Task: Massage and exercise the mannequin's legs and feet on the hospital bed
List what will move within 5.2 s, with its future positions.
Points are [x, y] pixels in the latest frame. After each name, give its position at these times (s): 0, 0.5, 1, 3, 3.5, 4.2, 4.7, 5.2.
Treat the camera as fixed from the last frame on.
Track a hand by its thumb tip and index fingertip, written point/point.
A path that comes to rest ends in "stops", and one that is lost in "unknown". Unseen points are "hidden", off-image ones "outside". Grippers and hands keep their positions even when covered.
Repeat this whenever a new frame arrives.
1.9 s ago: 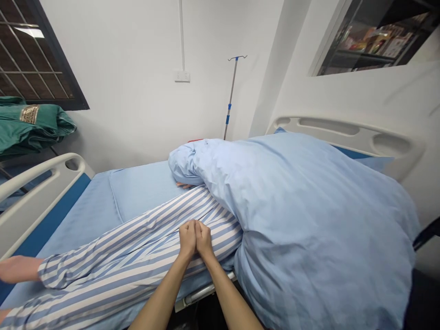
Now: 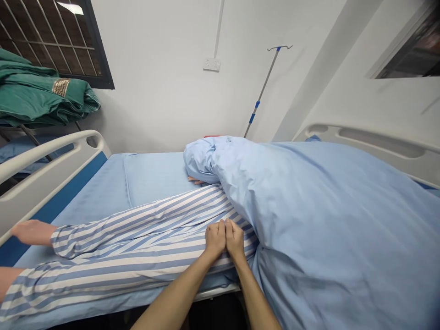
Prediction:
mannequin's left leg in striped pajamas: [148, 267] [152, 265] [148, 266] [125, 271] [132, 266] [133, 270] [138, 266] [133, 270]
left hand: [224, 217]/[228, 234] [228, 217]/[235, 230] [216, 218]/[214, 231] [65, 250]/[77, 248] [67, 247]/[79, 252] [60, 244]/[65, 258] [72, 248]/[87, 251] [69, 241]/[73, 257]
right hand: [229, 219]/[226, 229] [232, 217]/[229, 227] [243, 217]/[238, 218] [58, 249]/[55, 260] [68, 243]/[65, 257] [69, 245]/[64, 260] [70, 243]/[68, 257] [81, 243]/[75, 258]

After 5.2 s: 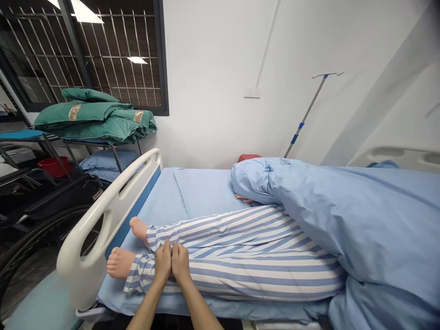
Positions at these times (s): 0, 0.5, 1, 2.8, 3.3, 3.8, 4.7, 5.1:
mannequin's left leg in striped pajamas: [223, 275] [219, 274] [217, 272] [220, 272] [218, 268] [219, 270] [225, 274] [226, 275]
left hand: [170, 237]/[171, 252] [173, 241]/[178, 248] [182, 239]/[184, 250] [202, 241]/[203, 250] [213, 241]/[216, 251] [221, 242]/[222, 254] [234, 246]/[234, 258] [241, 246]/[243, 256]
right hand: [176, 241]/[170, 253] [177, 239]/[173, 250] [185, 242]/[179, 253] [208, 242]/[201, 252] [220, 236]/[215, 247] [226, 241]/[220, 252] [239, 242]/[236, 254] [247, 240]/[245, 251]

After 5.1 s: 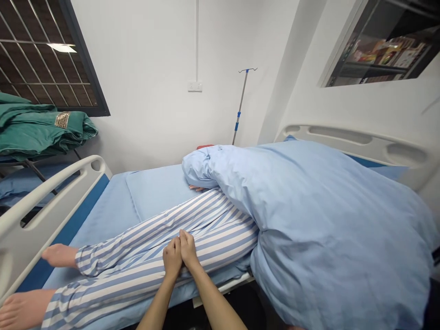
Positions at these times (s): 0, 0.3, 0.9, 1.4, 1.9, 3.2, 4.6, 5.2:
mannequin's left leg in striped pajamas: [162, 270] [162, 269] [162, 270] [163, 269] [164, 271] [165, 270] [174, 267] [174, 266]
left hand: [178, 237]/[181, 246] [179, 240]/[183, 246] [188, 231]/[191, 242] [191, 234]/[193, 245] [199, 227]/[202, 238] [209, 226]/[214, 230] [225, 215]/[228, 226] [228, 216]/[233, 225]
right hand: [182, 229]/[181, 241] [181, 232]/[179, 241] [193, 228]/[190, 239] [195, 231]/[193, 239] [204, 225]/[201, 234] [211, 222]/[211, 231] [230, 215]/[228, 224] [232, 215]/[231, 221]

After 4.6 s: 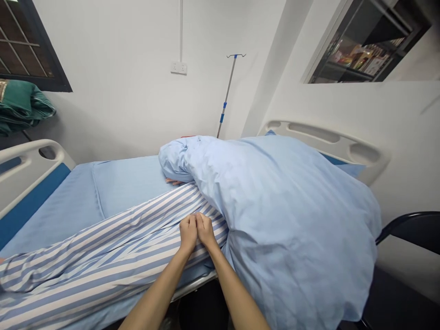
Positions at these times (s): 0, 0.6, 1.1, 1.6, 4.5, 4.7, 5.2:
mannequin's left leg in striped pajamas: [124, 278] [125, 276] [127, 275] [115, 278] [113, 279] [108, 283] [109, 280]
left hand: [193, 213]/[195, 224] [197, 214]/[202, 223] [206, 210]/[210, 219] [206, 212]/[209, 223] [24, 286]/[33, 287] [10, 274]/[14, 288] [19, 281]/[30, 288]
right hand: [198, 213]/[196, 222] [201, 212]/[200, 219] [211, 207]/[206, 213] [215, 206]/[211, 205] [10, 282]/[7, 300] [12, 280]/[5, 298] [16, 276]/[10, 293]

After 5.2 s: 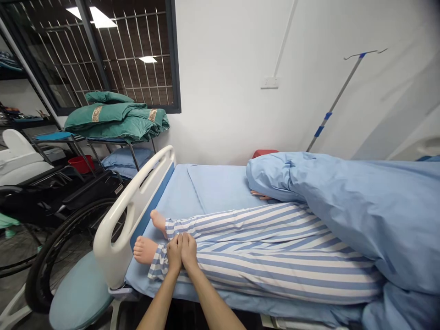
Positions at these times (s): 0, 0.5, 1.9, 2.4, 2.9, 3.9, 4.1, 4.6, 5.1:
left hand: [181, 236]/[184, 244] [184, 237]/[188, 243] [200, 232]/[198, 240] [200, 235]/[201, 245] [205, 232]/[205, 242] [209, 234]/[211, 243] [213, 227]/[211, 239] [212, 237]/[215, 247] [213, 231]/[212, 245]
right hand: [185, 232]/[181, 242] [187, 235]/[183, 245] [204, 233]/[197, 242] [203, 231]/[200, 242] [208, 233]/[205, 244] [211, 234]/[208, 243] [217, 232]/[211, 242] [214, 231]/[215, 244] [219, 233]/[218, 247]

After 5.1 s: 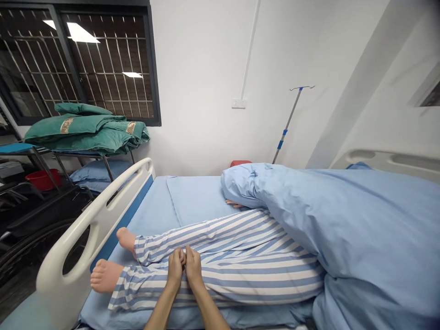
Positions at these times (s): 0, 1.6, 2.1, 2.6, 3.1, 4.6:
right hand: [187, 245]/[186, 260] [198, 241]/[198, 255] [202, 247]/[197, 258] [210, 242]/[209, 257] [211, 245]/[208, 257] [227, 244]/[223, 256]

